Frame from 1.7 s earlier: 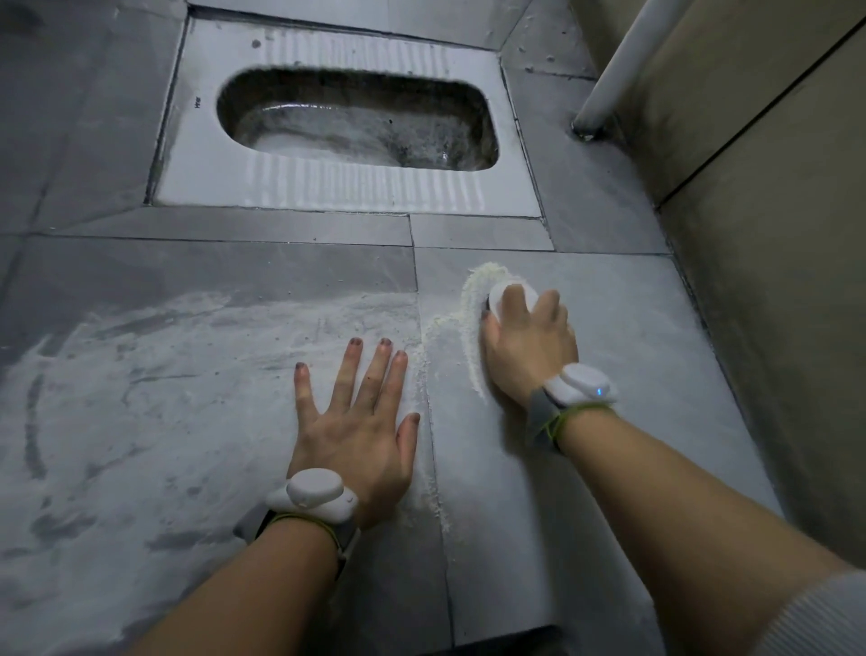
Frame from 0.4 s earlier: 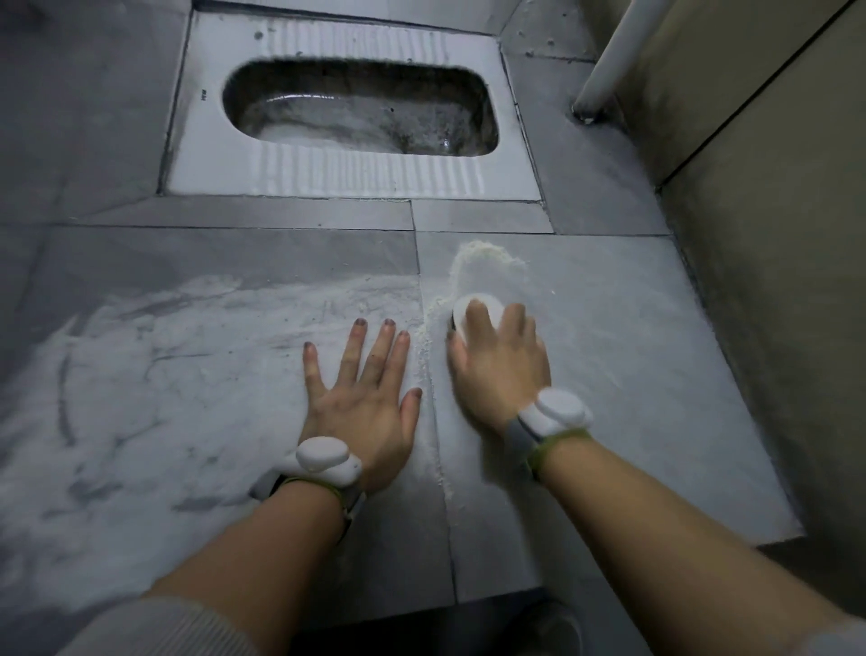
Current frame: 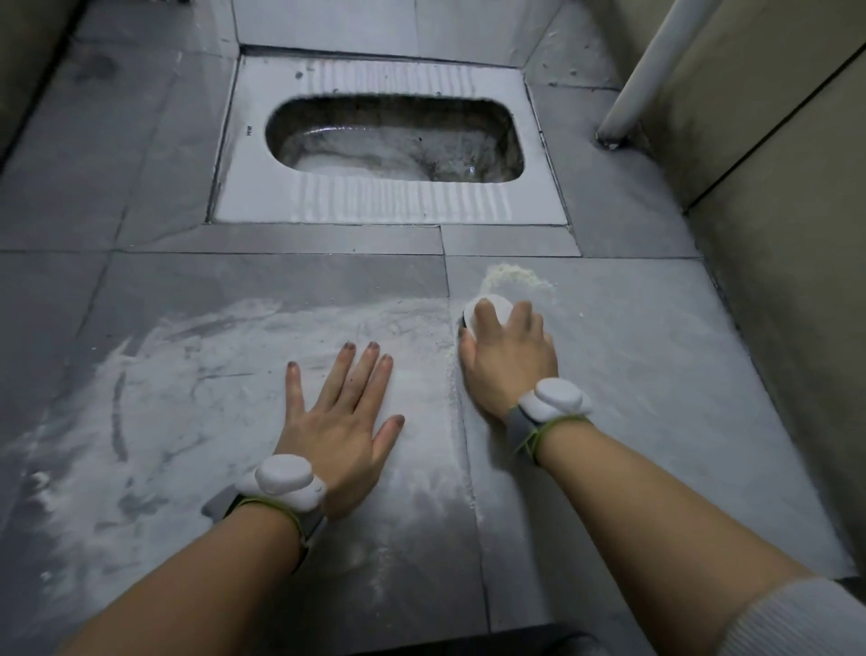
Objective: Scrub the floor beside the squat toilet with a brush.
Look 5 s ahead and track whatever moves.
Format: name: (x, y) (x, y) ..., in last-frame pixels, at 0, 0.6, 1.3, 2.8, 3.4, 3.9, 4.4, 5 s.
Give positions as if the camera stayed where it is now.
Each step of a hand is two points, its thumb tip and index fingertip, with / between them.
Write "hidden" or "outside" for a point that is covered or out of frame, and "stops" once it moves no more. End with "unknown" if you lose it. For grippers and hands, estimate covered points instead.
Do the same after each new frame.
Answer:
white scrub brush: (489, 319) (468, 324) (458, 269) (443, 407) (438, 432) (437, 417) (428, 315) (424, 287)
left hand: (398, 407)/(382, 345) (397, 411)/(382, 354) (396, 415)/(380, 359) (361, 450)/(349, 385) (364, 451)/(351, 391) stops
right hand: (467, 333)/(487, 317) (449, 338)/(470, 319) (436, 279)/(455, 264) (419, 429)/(441, 390) (414, 459)/(439, 418) (414, 443)/(437, 407) (405, 332)/(429, 313) (402, 299)/(424, 283)

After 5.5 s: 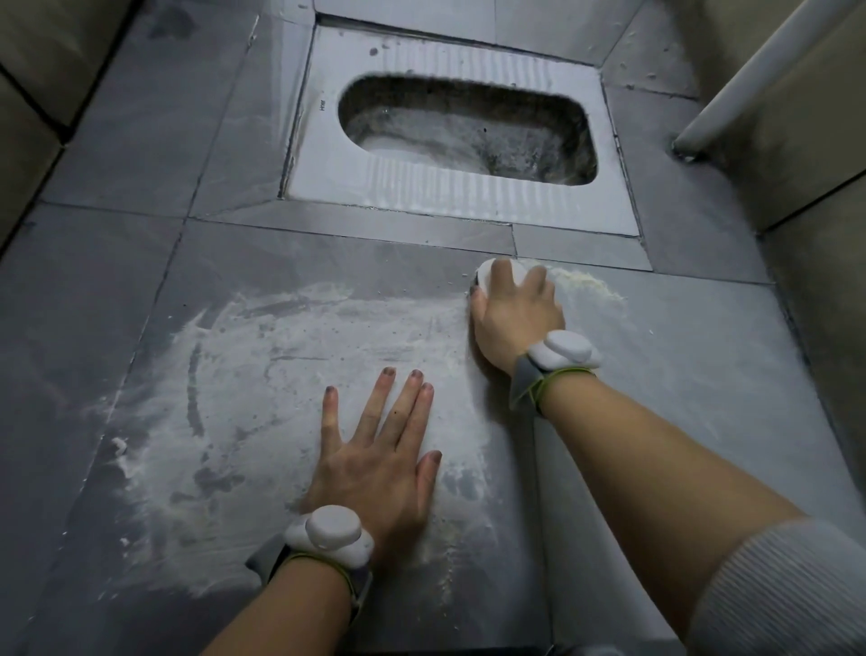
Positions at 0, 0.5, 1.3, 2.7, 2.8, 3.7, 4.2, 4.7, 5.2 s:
white scrub brush: (501, 280) (516, 493) (469, 475) (451, 513) (444, 544) (442, 418) (437, 371) (430, 573) (441, 473)
left hand: (431, 452)/(418, 389) (430, 443)/(421, 377) (382, 438)/(369, 375) stops
right hand: (479, 290)/(502, 276) (485, 521)/(513, 482) (442, 506)/(463, 457) (431, 532)/(450, 481) (421, 565)/(439, 496) (423, 436)/(447, 393) (419, 388)/(445, 359) (410, 593)/(426, 524) (420, 488)/(442, 439)

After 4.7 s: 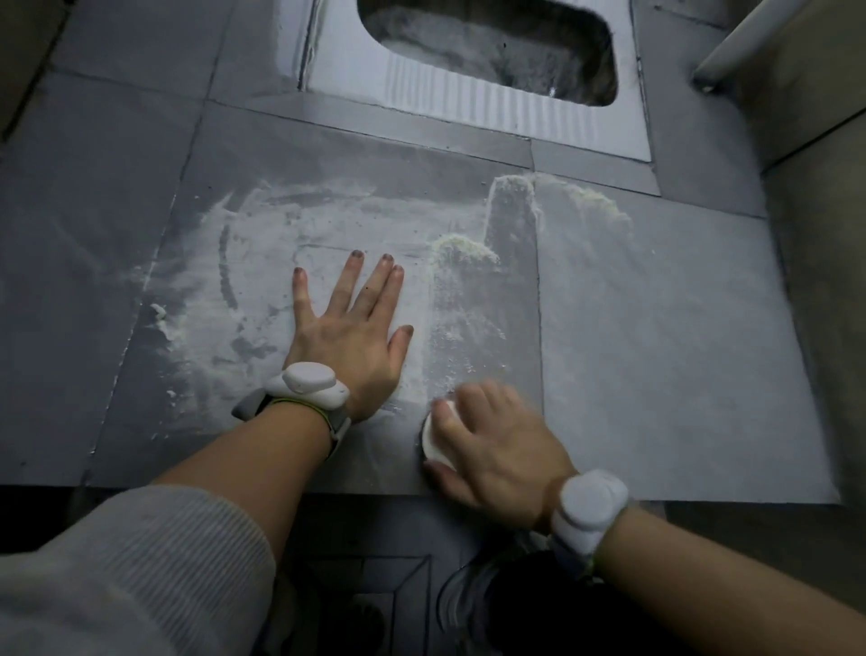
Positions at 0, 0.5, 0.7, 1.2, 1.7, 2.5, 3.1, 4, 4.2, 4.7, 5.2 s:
white scrub brush: (447, 436) (459, 355) (447, 305) (448, 308) (452, 279) (462, 185) (425, 419) (411, 267) (410, 303) (409, 265) (406, 200)
left hand: (405, 322)/(392, 263) (407, 321)/(393, 262) (407, 325)/(393, 266) (404, 328)/(390, 272) (403, 331)/(390, 274) (402, 329)/(388, 274) (347, 325)/(333, 264) (340, 327)/(320, 268) (339, 329)/(320, 271) stops
right hand: (429, 449)/(443, 398) (441, 364)/(460, 327) (428, 309)/(451, 283) (431, 317)/(452, 285) (433, 286)/(453, 265) (443, 186)/(469, 175) (403, 435)/(429, 389) (392, 275)/(418, 254) (391, 310)/(417, 284) (387, 270)/(416, 252) (388, 199)/(417, 186)

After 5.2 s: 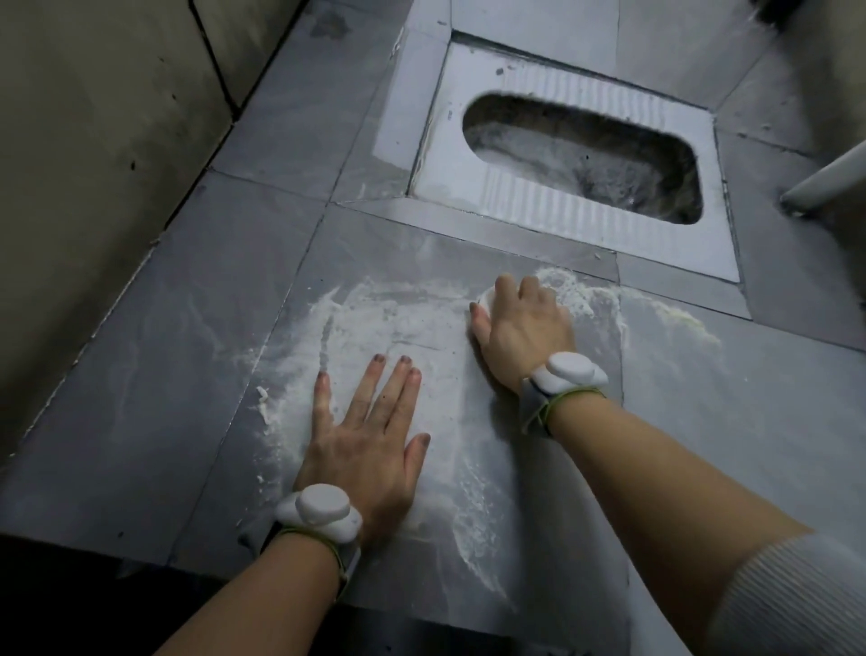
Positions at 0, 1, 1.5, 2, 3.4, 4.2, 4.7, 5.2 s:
white scrub brush: (497, 306) (486, 391) (522, 467) (433, 510) (449, 335) (437, 361) (461, 263) (483, 456)
left hand: (422, 434)/(407, 371) (421, 436)/(408, 376) (422, 427)/(409, 366) (373, 425)/(361, 363) (375, 427)/(364, 366) stops
right hand: (481, 304)/(508, 293) (465, 401)/(489, 374) (498, 472)/(526, 442) (409, 521)/(439, 468) (427, 333)/(456, 324) (416, 362)/(442, 343) (440, 255)/(470, 245) (461, 463)/(492, 435)

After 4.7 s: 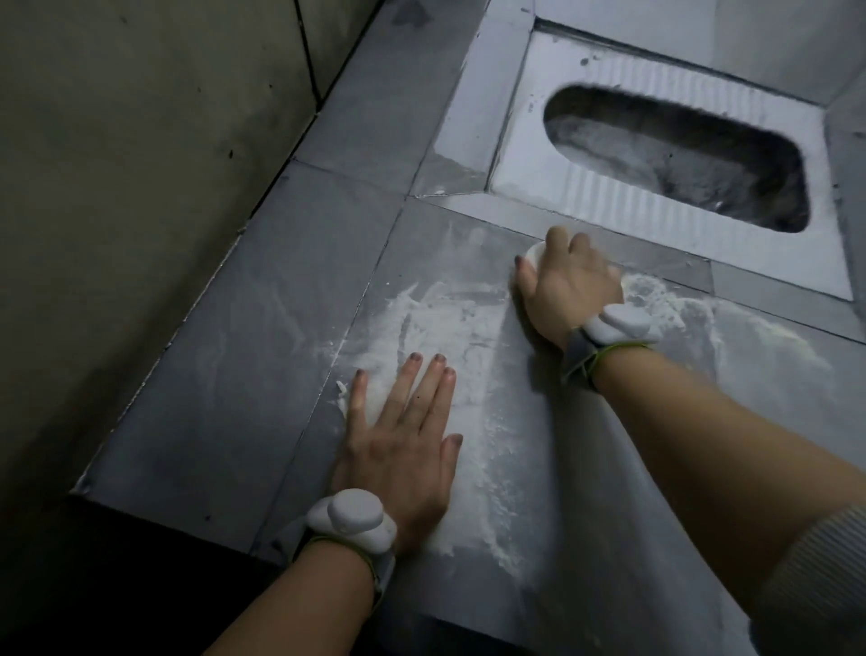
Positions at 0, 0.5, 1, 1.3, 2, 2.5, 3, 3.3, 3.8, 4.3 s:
white scrub brush: (544, 265) (566, 472) (466, 475) (480, 411) (462, 422) (466, 372) (473, 343) (465, 406) (471, 309) (485, 275)
left hand: (453, 435)/(442, 370) (453, 435)/(441, 370) (420, 424)/(406, 355) (410, 444)/(399, 357) (396, 477)/(417, 362) stops
right hand: (523, 256)/(554, 246) (544, 478)/(573, 450) (443, 480)/(472, 435) (456, 417)/(486, 393) (439, 433)/(468, 405) (443, 373)/(473, 356) (447, 343)/(474, 330) (443, 409)/(469, 375) (451, 308)/(476, 301) (466, 274)/(495, 264)

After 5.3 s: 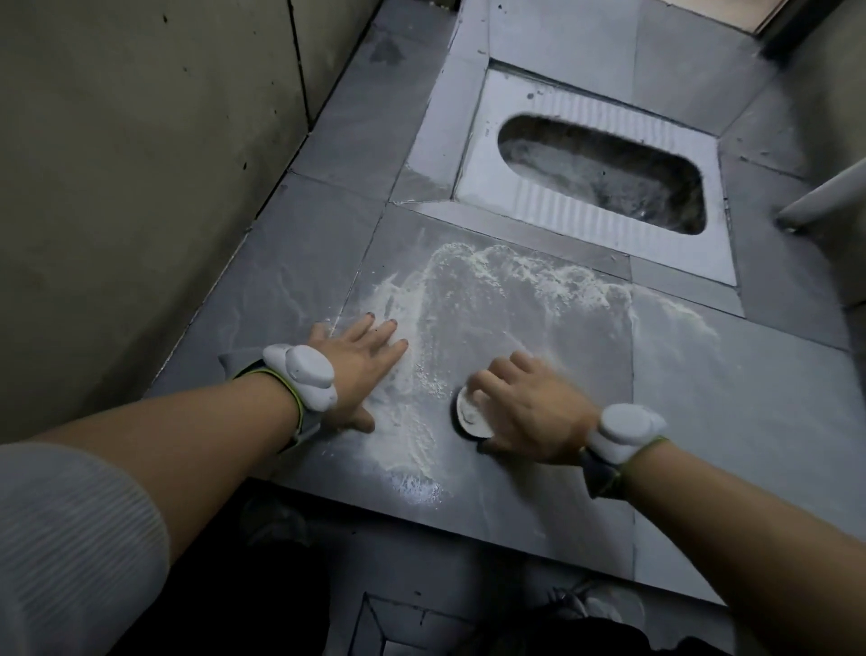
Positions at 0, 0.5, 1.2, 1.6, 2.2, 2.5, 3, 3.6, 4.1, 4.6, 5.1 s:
white scrub brush: (480, 411) (439, 462) (435, 449) (430, 437) (392, 381) (390, 418) (398, 406) (405, 350) (408, 348) (419, 372) (368, 369)
left hand: (374, 424)/(404, 335) (378, 437)/(393, 337) (377, 433)/(390, 337) (360, 436)/(385, 342) (349, 432)/(367, 331) (350, 430)/(367, 330) (348, 430)/(367, 328) (363, 397)/(376, 316) (360, 399)/(377, 319) (353, 387)/(374, 312) (315, 410)/(325, 319)
right hand: (481, 444)/(479, 389) (420, 483)/(442, 445) (418, 466)/(439, 430) (411, 453)/(436, 429) (373, 387)/(398, 371) (371, 433)/(395, 406) (378, 424)/(401, 396) (386, 365)/(409, 347) (390, 362)/(414, 344) (399, 383)/(423, 367) (347, 385)/(371, 363)

